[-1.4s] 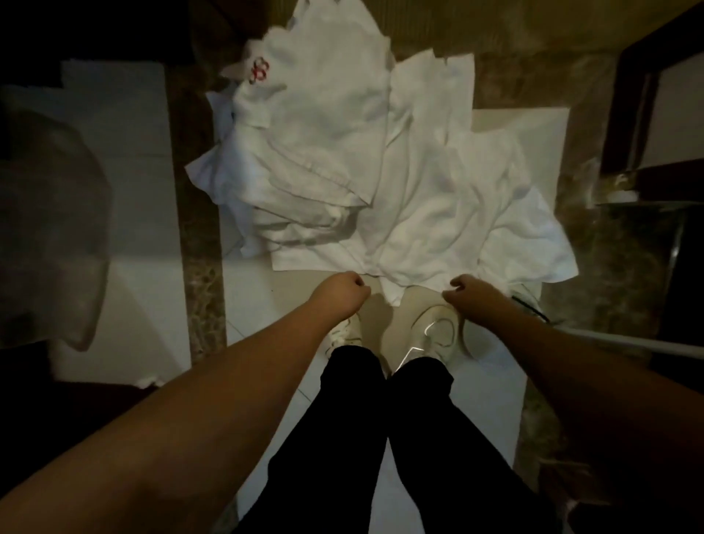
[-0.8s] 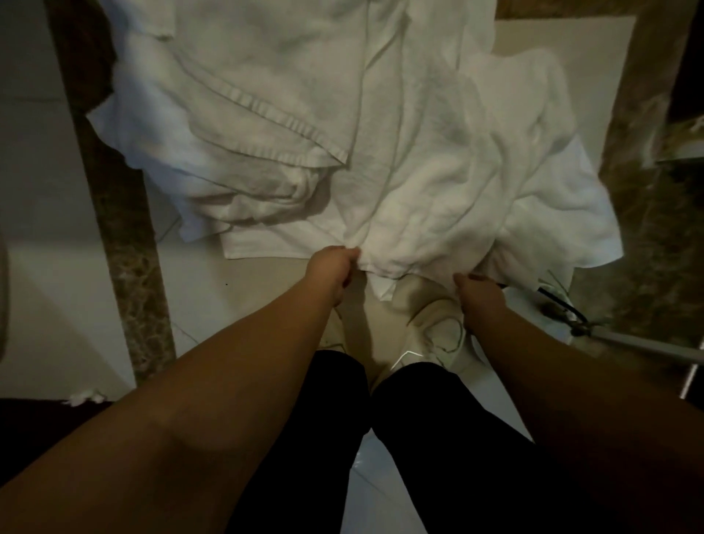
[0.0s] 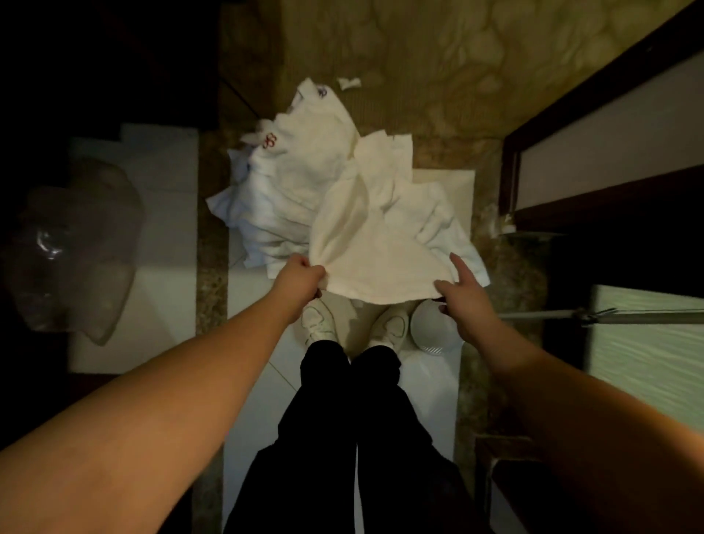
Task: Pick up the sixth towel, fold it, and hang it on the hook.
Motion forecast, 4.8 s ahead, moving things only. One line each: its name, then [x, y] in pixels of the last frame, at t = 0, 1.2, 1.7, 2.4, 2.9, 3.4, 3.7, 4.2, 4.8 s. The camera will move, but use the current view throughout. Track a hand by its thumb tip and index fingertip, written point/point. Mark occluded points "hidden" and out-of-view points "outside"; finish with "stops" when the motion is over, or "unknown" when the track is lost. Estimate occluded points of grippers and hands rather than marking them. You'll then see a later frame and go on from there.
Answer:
white towel with dark flower emblem: [372, 248] outside hidden hidden hidden hidden hidden hidden hidden

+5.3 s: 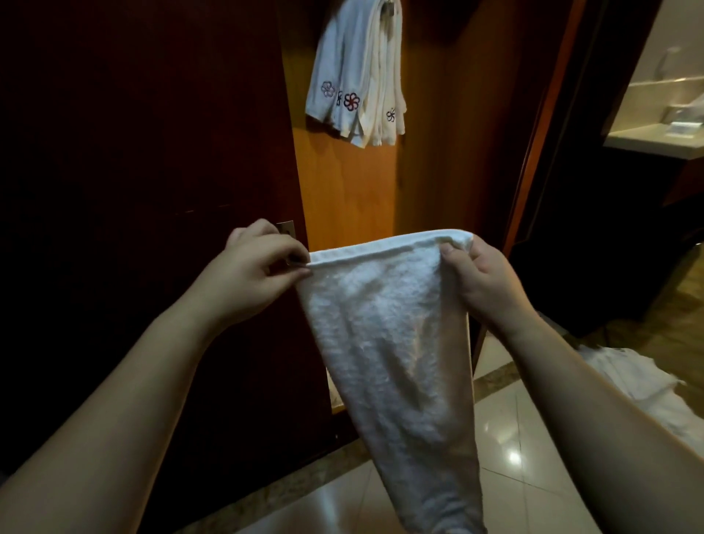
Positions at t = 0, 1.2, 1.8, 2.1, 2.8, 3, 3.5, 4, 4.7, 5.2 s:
white towel with dark flower emblem: [401, 363] [349, 358] [364, 338] [372, 380] [371, 383] [377, 390] [375, 412] [371, 404] [382, 332] [354, 322]
left hand: [307, 268]/[311, 260] [294, 249]/[283, 250] [290, 233]/[295, 233] [316, 271]/[332, 270] [333, 309]/[340, 294] [345, 321]/[351, 302] [361, 318]/[389, 303] [347, 303]/[367, 301] [368, 256]/[375, 255] [346, 211]/[363, 214]
right hand: [441, 238]/[423, 240] [414, 239]/[405, 244] [425, 207]/[409, 202] [413, 310]/[395, 308] [413, 311]/[402, 320] [413, 317]/[389, 323] [368, 336]/[363, 314] [373, 327]/[363, 319] [435, 216]/[386, 229] [390, 276]/[362, 284]

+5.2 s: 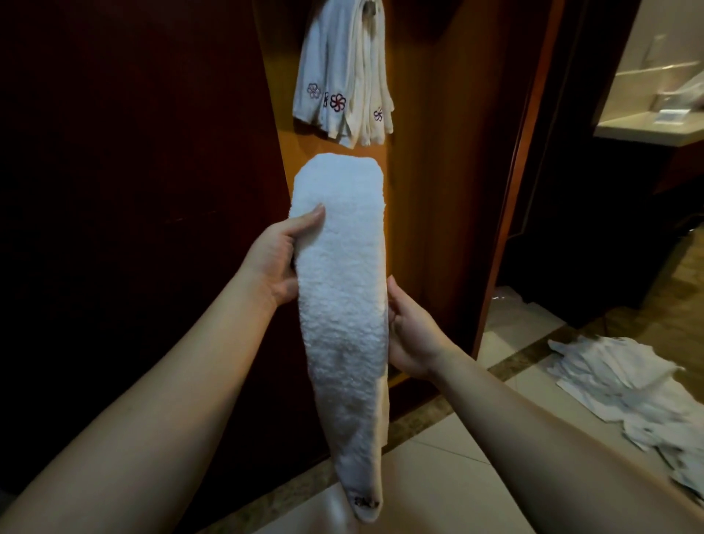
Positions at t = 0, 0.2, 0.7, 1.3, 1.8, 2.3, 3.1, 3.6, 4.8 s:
white towel with dark flower emblem: [343, 325] [350, 318] [346, 320] [354, 318] [368, 317] [369, 335] [393, 159] [411, 78] [458, 120]
left hand: [329, 213]/[346, 216] [333, 206]/[349, 209] [322, 174]/[328, 184] [332, 179]/[333, 191] [337, 172]/[335, 182] [329, 199]/[328, 215] [374, 312]/[344, 283] [370, 307]/[348, 284] [308, 242]/[302, 234]
right hand: [378, 277]/[352, 286] [371, 266]/[352, 275] [353, 305]/[346, 288] [359, 329]/[351, 319] [374, 299]/[369, 296] [377, 318]/[365, 324] [397, 155]/[390, 165] [422, 65]/[436, 75] [489, 91]/[492, 106]

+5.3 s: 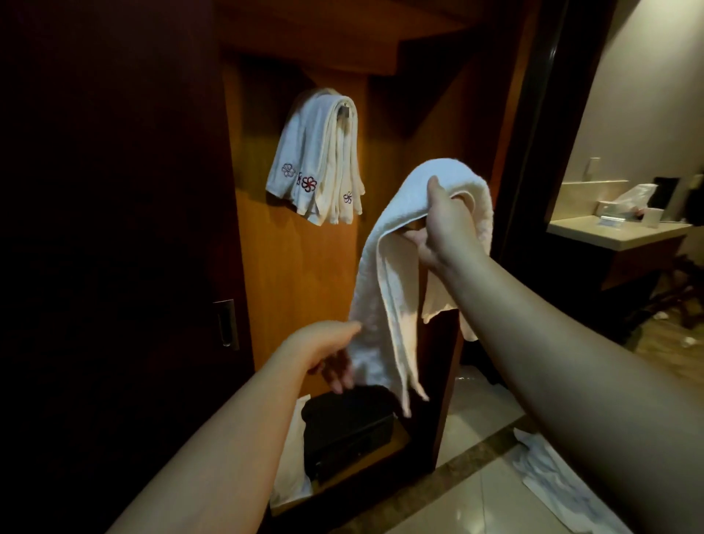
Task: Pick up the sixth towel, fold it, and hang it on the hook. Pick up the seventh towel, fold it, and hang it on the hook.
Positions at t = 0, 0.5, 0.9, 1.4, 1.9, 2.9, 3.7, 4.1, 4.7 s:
white towel with dark flower emblem: [418, 193] [452, 181] [421, 176] [366, 120] [346, 78] [349, 91] [341, 94] [345, 95] hidden
left hand: [362, 323]/[349, 362] [401, 232]/[414, 248] [359, 169]/[359, 176] [329, 111]/[340, 138] [314, 65]/[317, 81] [318, 133]/[304, 155] [309, 152]/[317, 167] [349, 167]/[347, 165] [477, 310]/[472, 318]
right hand: [430, 182]/[434, 192] [448, 167]/[438, 181] [463, 169]/[450, 179] [412, 131]/[405, 138] [394, 79]/[383, 86] [394, 138]/[374, 157] [354, 148]/[347, 157] [379, 184]/[380, 186] [499, 332]/[498, 338]

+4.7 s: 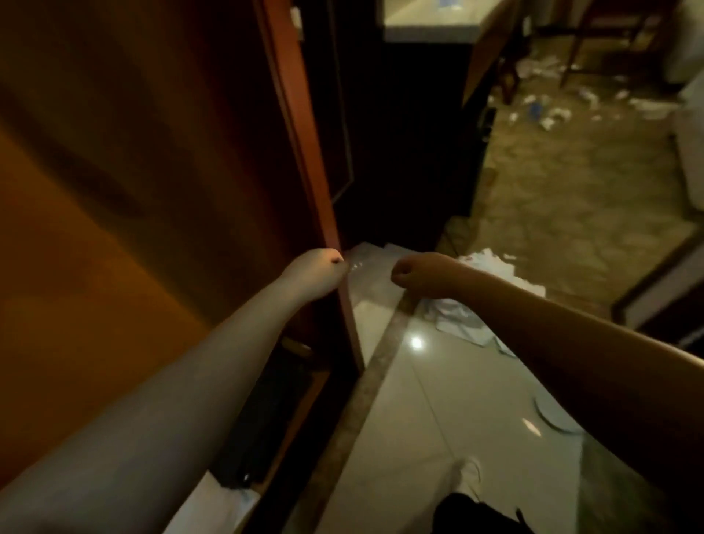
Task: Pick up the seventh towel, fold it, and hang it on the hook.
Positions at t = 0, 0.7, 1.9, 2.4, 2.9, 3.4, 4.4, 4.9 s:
white towel with purple flower emblem: [484, 270] [484, 270] [484, 270] [494, 276] [511, 259] [519, 233] [488, 258] [481, 297]
left hand: [350, 261]/[347, 277] [500, 310]/[499, 318] [483, 289]/[482, 294] [486, 283]/[485, 288] [505, 291]/[503, 284] [516, 248]/[517, 250] [496, 211]/[501, 208] [488, 247]/[487, 251]
right hand: [395, 277]/[395, 282] [572, 337]/[567, 336] [508, 301]/[512, 305] [499, 298]/[499, 303] [512, 282]/[510, 281] [527, 243]/[522, 245] [498, 228]/[491, 205] [489, 273]/[486, 229]

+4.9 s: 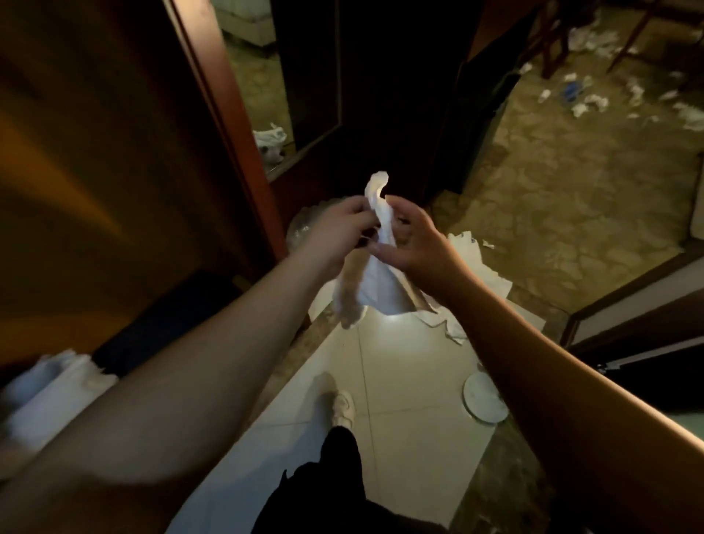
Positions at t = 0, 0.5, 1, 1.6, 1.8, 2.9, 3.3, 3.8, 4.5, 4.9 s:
white towel with purple flower emblem: [376, 275] [281, 439] outside outside outside hidden hidden hidden hidden hidden
left hand: [384, 220]/[386, 224] [173, 379]/[154, 394] outside unknown
right hand: [364, 249]/[381, 198] [317, 329]/[305, 335] outside unknown

